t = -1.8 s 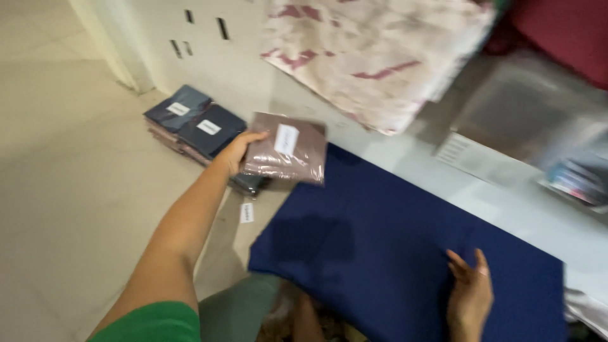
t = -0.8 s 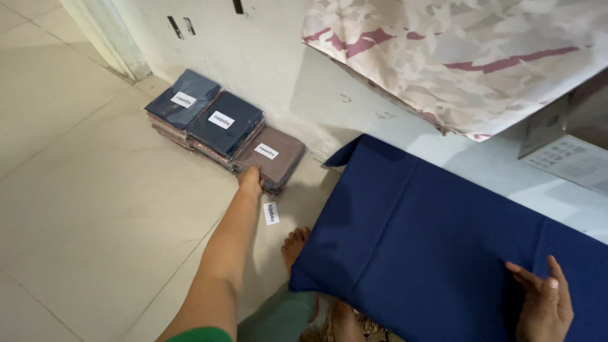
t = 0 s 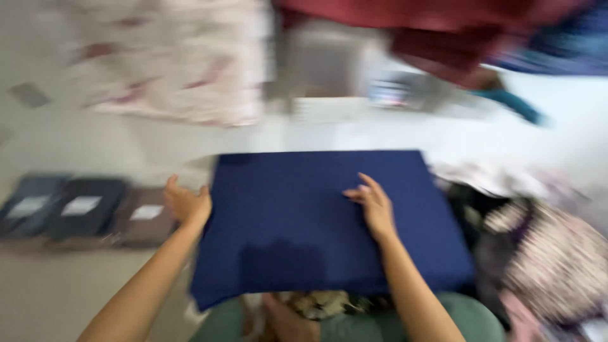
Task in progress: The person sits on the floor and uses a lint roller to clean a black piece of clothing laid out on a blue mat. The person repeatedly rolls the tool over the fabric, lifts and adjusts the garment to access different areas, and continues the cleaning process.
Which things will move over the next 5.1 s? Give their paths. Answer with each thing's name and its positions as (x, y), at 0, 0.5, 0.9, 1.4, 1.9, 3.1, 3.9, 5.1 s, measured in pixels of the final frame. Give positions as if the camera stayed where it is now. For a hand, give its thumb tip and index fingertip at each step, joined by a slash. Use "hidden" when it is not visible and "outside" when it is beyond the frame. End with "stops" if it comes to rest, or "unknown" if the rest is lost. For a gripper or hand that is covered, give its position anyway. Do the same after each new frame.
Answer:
black scarf: (467, 207) (467, 207) (467, 219) (493, 238) (605, 238) (408, 312) (361, 279) (376, 297)
left hand: (202, 187)/(173, 177) (365, 243)/(358, 217) (373, 245)/(371, 228) (357, 244)/(358, 229) (372, 248)/(377, 234) outside (336, 234)/(336, 228) (398, 281)/(411, 243)
right hand: (363, 187)/(360, 175) (515, 255)/(564, 270) (479, 223)/(502, 214) (532, 241)/(525, 239) outside (436, 255)/(444, 241) (378, 221)/(386, 223) (398, 253)/(382, 239)

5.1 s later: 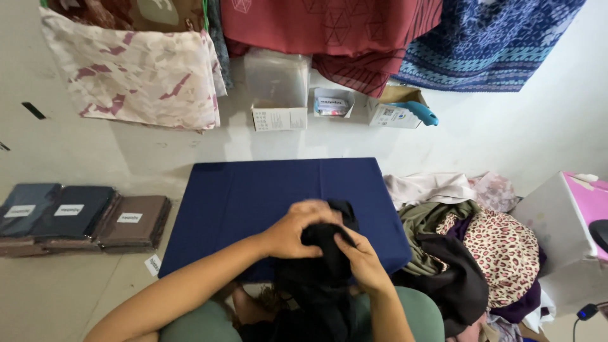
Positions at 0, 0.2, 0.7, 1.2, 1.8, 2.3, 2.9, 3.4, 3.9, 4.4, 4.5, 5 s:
black scarf: (318, 276) (320, 270) (329, 254) (324, 247) (272, 217) (291, 219) (283, 228) (285, 237) (293, 240) (293, 244) (295, 248) (293, 252)
left hand: (327, 252)/(339, 221) (327, 242)/(319, 244) (272, 251)/(255, 244) (148, 222)/(149, 218) (136, 124)/(134, 125) (208, 163)/(202, 165) (164, 205)/(160, 210) (203, 278)/(207, 276) (195, 282)/(183, 278) (210, 290)/(203, 294) (191, 282)/(201, 272) (188, 287)/(188, 277)
right hand: (336, 235)/(324, 225) (359, 221)/(342, 208) (412, 153)/(401, 146) (497, 138)/(494, 160) (413, 152)/(419, 172) (369, 164)/(376, 168) (382, 201)/(395, 212) (337, 261)/(346, 275) (412, 267)/(408, 272) (385, 267)/(383, 263) (396, 268)/(395, 259) (398, 270)/(398, 264)

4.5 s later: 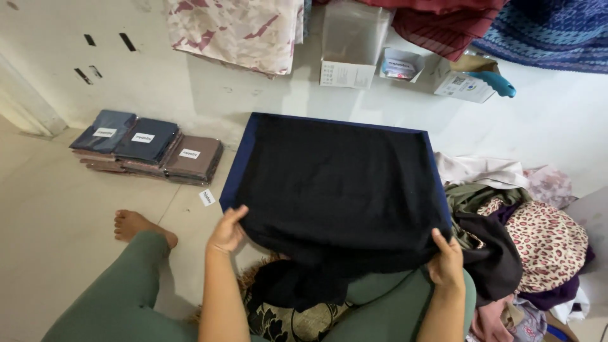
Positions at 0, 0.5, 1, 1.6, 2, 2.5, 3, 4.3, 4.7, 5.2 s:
black scarf: (337, 199) (332, 205) (332, 205) (336, 201) (340, 193) (343, 189) (343, 185) (352, 188) stops
blue lint roller: (492, 81) (492, 81) (492, 81) (492, 81) (492, 81) (492, 81) (500, 65) (304, 183) (299, 129) (324, 176)
left hand: (247, 208)/(255, 202) (242, 213)/(241, 207) (243, 202)/(240, 204) (240, 193)/(228, 192) (290, 171)/(282, 155) (298, 148)/(291, 134) (296, 148)/(289, 132) (266, 170)/(264, 152) (281, 183)/(278, 159) (280, 183)/(277, 160)
right hand: (433, 231)/(434, 223) (430, 238)/(431, 233) (433, 222)/(436, 228) (430, 201)/(440, 195) (414, 178)/(421, 164) (409, 151)/(413, 138) (483, 73)/(501, 65) (314, 207)/(313, 188) (304, 145)/(304, 132) (330, 203)/(331, 182)

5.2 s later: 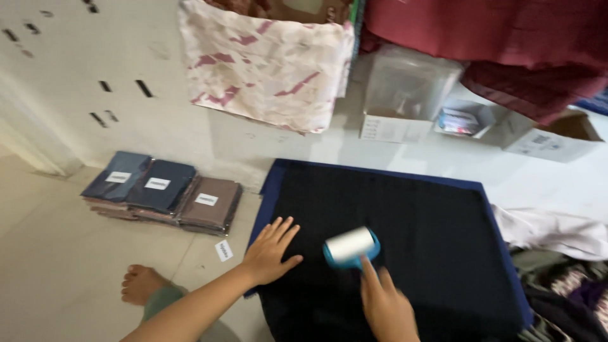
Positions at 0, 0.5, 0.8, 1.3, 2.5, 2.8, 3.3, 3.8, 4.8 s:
black scarf: (385, 256) (382, 261) (380, 259) (374, 257) (372, 254) (367, 254) (360, 250) (365, 252) (372, 242)
blue lint roller: (355, 253) (361, 180) (371, 213) (411, 222) (431, 185) (469, 290) (461, 196) (505, 315) (536, 158)
left hand: (301, 257)/(297, 226) (300, 240)/(295, 227) (301, 240)/(296, 226) (301, 241)/(302, 218) (298, 239)/(300, 219) (298, 241)/(300, 219) (297, 240)/(299, 219) (298, 242)/(299, 221) (285, 231)/(289, 214)
right hand: (362, 284)/(363, 259) (362, 197)/(366, 181) (374, 238)/(377, 217) (411, 247)/(418, 227) (434, 200)/(438, 186) (474, 326)/(483, 296) (468, 215)/(473, 197) outside/(525, 323) (555, 197)/(564, 170)

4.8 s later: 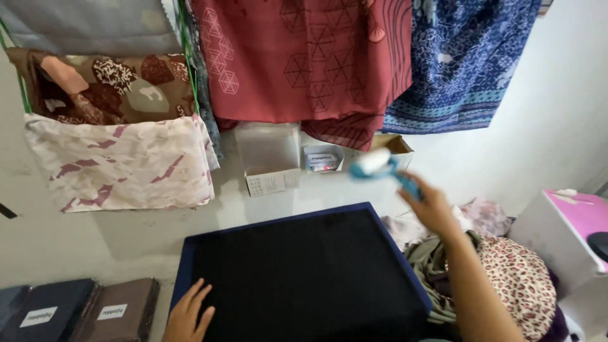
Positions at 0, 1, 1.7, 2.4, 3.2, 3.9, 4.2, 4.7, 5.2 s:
black scarf: (299, 280) (302, 307) (305, 310) (301, 323) (295, 317) (260, 321) (259, 322) (292, 330) (302, 336)
blue lint roller: (383, 169) (396, 159) stops
left hand: (210, 303)/(214, 283) outside outside outside outside outside outside outside outside
right hand: (400, 193)/(398, 173) (418, 310)/(425, 311) (412, 338)/(413, 337) (425, 319)/(431, 310) (328, 253)/(327, 253) outside outside (393, 340)/(398, 334) outside/(433, 319)

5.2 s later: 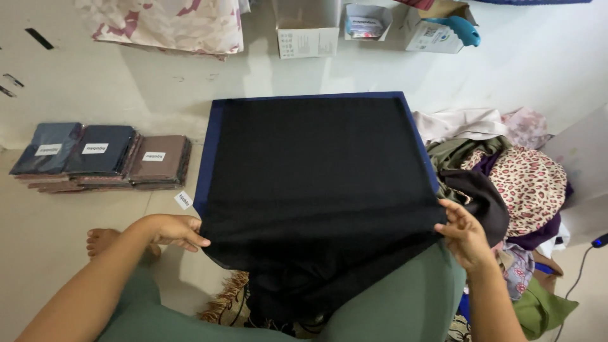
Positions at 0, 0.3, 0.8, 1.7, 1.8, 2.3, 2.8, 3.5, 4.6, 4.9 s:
black scarf: (315, 195) (316, 193) (317, 193) (318, 190) (319, 193) (324, 182) (321, 163) (319, 163) (315, 165) (314, 176)
left hand: (208, 243)/(211, 238) (208, 248)/(201, 240) (200, 215)/(211, 210) (195, 209)/(202, 187) (194, 220)/(205, 201) (175, 141)/(178, 127) (221, 104)/(216, 84) (229, 108)/(230, 103) (216, 171)/(212, 195) (227, 205)/(218, 216)
right hand: (432, 228)/(438, 199) (431, 244)/(435, 227) (445, 234)/(438, 209) (445, 225)/(436, 189) (453, 230)/(436, 199) (490, 144)/(479, 120) (427, 112)/(435, 84) (400, 107)/(400, 102) (421, 182)/(421, 200) (405, 196)/(409, 199)

